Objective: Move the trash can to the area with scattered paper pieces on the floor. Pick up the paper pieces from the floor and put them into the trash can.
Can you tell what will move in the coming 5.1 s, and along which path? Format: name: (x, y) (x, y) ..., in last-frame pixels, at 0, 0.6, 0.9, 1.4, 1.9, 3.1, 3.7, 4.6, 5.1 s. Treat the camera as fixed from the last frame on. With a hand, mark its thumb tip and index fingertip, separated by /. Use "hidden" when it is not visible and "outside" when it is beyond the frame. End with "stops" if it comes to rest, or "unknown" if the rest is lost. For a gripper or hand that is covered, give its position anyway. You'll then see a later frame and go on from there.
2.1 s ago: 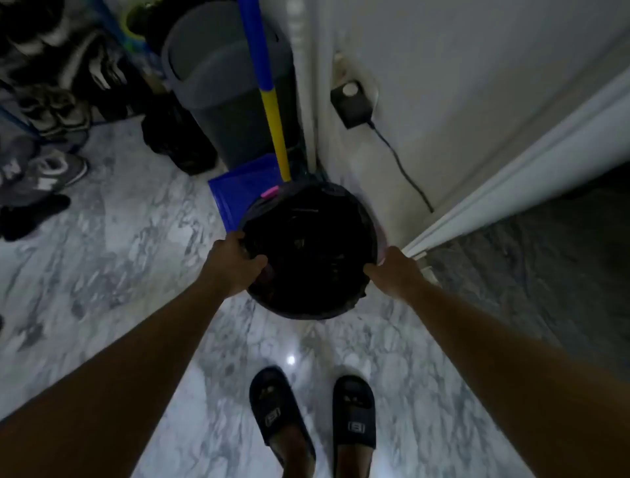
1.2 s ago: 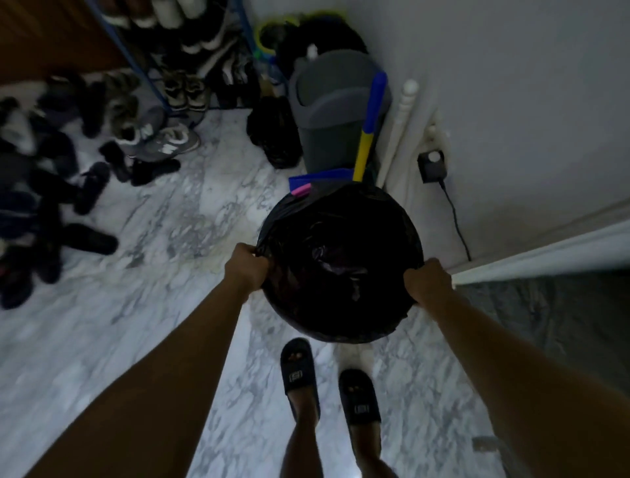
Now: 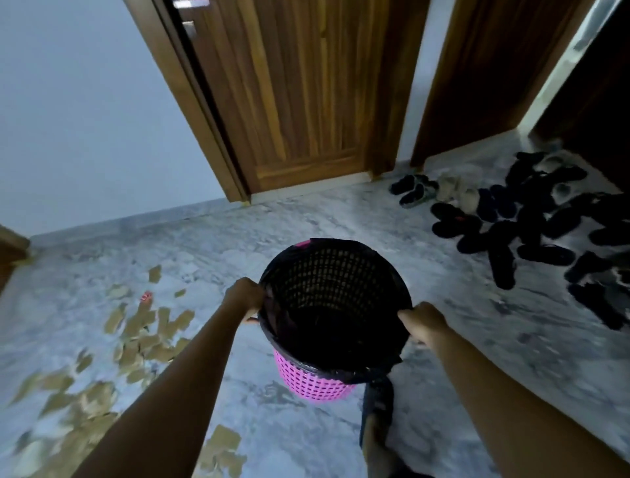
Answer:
pink trash can with black liner: (333, 315) (305, 286) (304, 285) (301, 285) (301, 270) stops
bunch of pale cardboard scraps: hidden hidden hidden hidden hidden hidden outside (212, 455) (206, 433)
left hand: (266, 297)/(264, 303) (252, 263)/(251, 265) (259, 267)/(258, 269) (264, 260)/(258, 263) (219, 247)/(210, 245) outside outside outside/(185, 471) outside/(184, 477)
right hand: (401, 314)/(404, 326) (332, 251)/(334, 256) (323, 259)/(325, 263) (312, 256)/(319, 253) (274, 230)/(271, 217) outside outside/(122, 471) (224, 445)/(202, 446) (210, 439)/(209, 427)

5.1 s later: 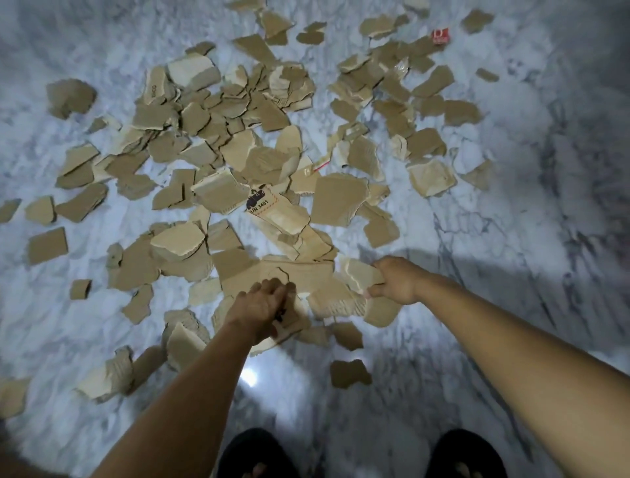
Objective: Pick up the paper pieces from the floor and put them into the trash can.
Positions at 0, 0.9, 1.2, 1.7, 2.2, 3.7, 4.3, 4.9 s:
bunch of cardboard scraps with black print: (282, 315) (284, 249) (329, 264) (332, 267) (262, 306) (300, 261) (313, 238) (326, 246)
bunch of pale cardboard scraps: (362, 278) (374, 261) (396, 272) (360, 307) (355, 313) (334, 384) (373, 323) (355, 345)
left hand: (276, 327)/(285, 284) (290, 260)/(266, 252) (334, 283)/(300, 255) (334, 291)/(313, 255) (250, 330)/(249, 311) (291, 279)/(279, 271) (298, 252)/(287, 245) (306, 260)/(296, 249)
right hand: (362, 293)/(369, 274) (376, 275)/(392, 244) (405, 290)/(410, 255) (371, 317)/(366, 286) (366, 323)/(365, 293) (348, 354)/(345, 352) (373, 328)/(376, 300) (370, 338)/(368, 325)

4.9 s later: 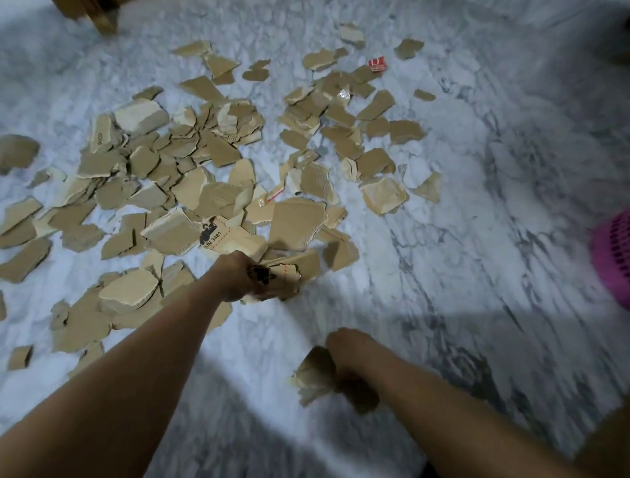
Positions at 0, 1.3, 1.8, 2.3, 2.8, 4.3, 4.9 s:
bunch of cardboard scraps with black print: (282, 276) (306, 267) (313, 214) (313, 190) (324, 213) (398, 109) (580, 36)
bunch of pale cardboard scraps: (325, 376) (360, 246) (387, 200) (396, 165) (378, 195) (413, 126) (595, 54)
left hand: (262, 293)/(252, 283) (284, 271)/(288, 259) (305, 225)/(316, 213) (308, 205)/(301, 202) (327, 224)/(311, 201) (384, 104)/(397, 109) (583, 7)/(561, 27)
right hand: (339, 367)/(337, 352) (354, 250)/(366, 249) (385, 206)/(397, 207) (400, 168)/(413, 158) (380, 192)/(389, 176) (418, 79)/(408, 106) (610, 25)/(599, 38)

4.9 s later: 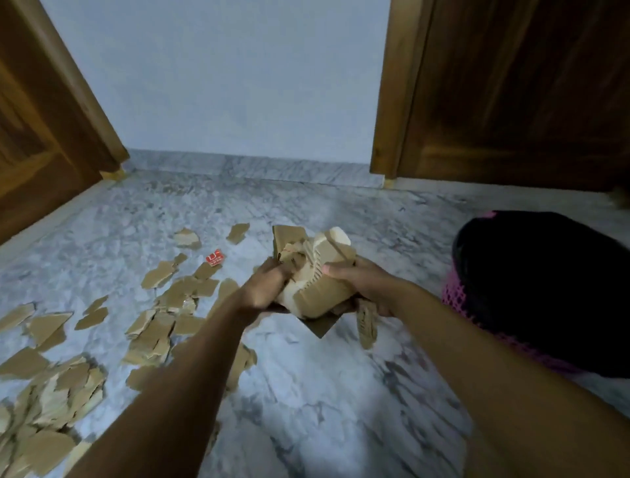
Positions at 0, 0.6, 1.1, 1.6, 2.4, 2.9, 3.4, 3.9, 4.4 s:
bunch of cardboard scraps with black print: (310, 276) (561, 224) (566, 325) hidden hidden hidden hidden hidden hidden
bunch of pale cardboard scraps: (325, 286) (586, 240) (577, 330) hidden hidden hidden hidden hidden hidden
bunch of brown cardboard scraps: hidden hidden hidden outside outside outside (156, 472) (155, 466) (148, 471)
small bunch of tan cardboard scraps: outside outside outside outside outside (227, 448) (204, 439) (204, 442) (234, 360)
left hand: (301, 259)/(301, 262) (533, 230)/(516, 217) (531, 235)/(522, 219) (196, 329)/(196, 322) outside outside outside/(158, 468) outside/(153, 455) (163, 471)/(159, 458)
right hand: (322, 268)/(324, 270) (574, 225)/(605, 216) (549, 234)/(555, 234) (239, 329)/(245, 331) outside (229, 437)/(239, 443) (203, 440)/(215, 394) (207, 436)/(217, 420) (231, 358)/(245, 331)

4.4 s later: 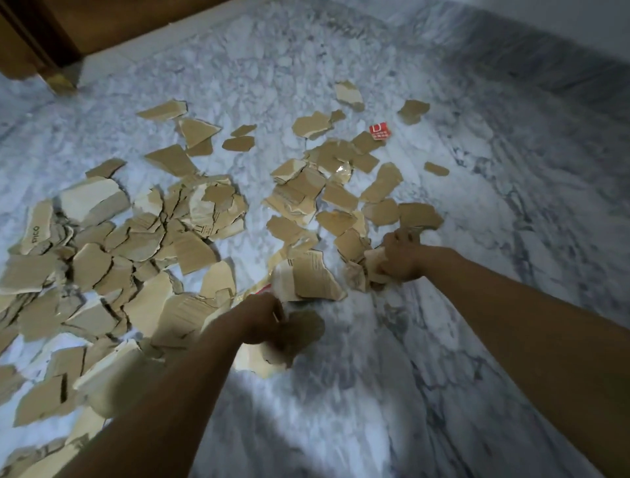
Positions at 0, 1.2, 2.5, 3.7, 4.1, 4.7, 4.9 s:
bunch of brown cardboard scraps: (283, 340) (300, 312) (300, 319) (310, 292) (311, 289) (352, 255) (356, 253)
small bunch of tan cardboard scraps: (377, 264) (388, 296) (356, 260) (406, 283) (416, 276) (425, 230) (410, 230)
left hand: (286, 342)/(282, 326) (298, 318)/(295, 309) (301, 316)/(292, 299) (311, 292)/(310, 245) (316, 290)/(307, 273) (362, 251)/(357, 237) (365, 249)/(359, 226)
right hand: (375, 260)/(393, 237) (380, 293)/(392, 289) (345, 266)/(377, 224) (406, 291)/(401, 272) (417, 283)/(416, 272) (425, 230)/(436, 216) (405, 226)/(422, 205)

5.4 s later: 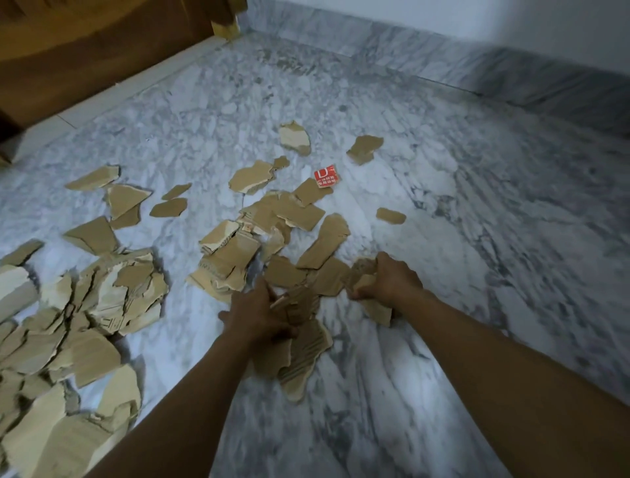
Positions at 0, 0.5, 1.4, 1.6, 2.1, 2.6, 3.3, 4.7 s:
bunch of brown cardboard scraps: (293, 337) (299, 323) hidden hidden hidden hidden hidden hidden
small bunch of tan cardboard scraps: (368, 289) (389, 307) outside hidden outside outside hidden hidden
light tan cardboard scraps: hidden hidden hidden hidden hidden hidden (269, 316) (286, 289)
few brown cardboard scraps: hidden hidden hidden hidden hidden hidden (312, 272) (334, 256)
left hand: (303, 336)/(274, 296) (307, 317)/(302, 309) unknown
right hand: (348, 295)/(376, 266) (381, 303)/(382, 296) unknown

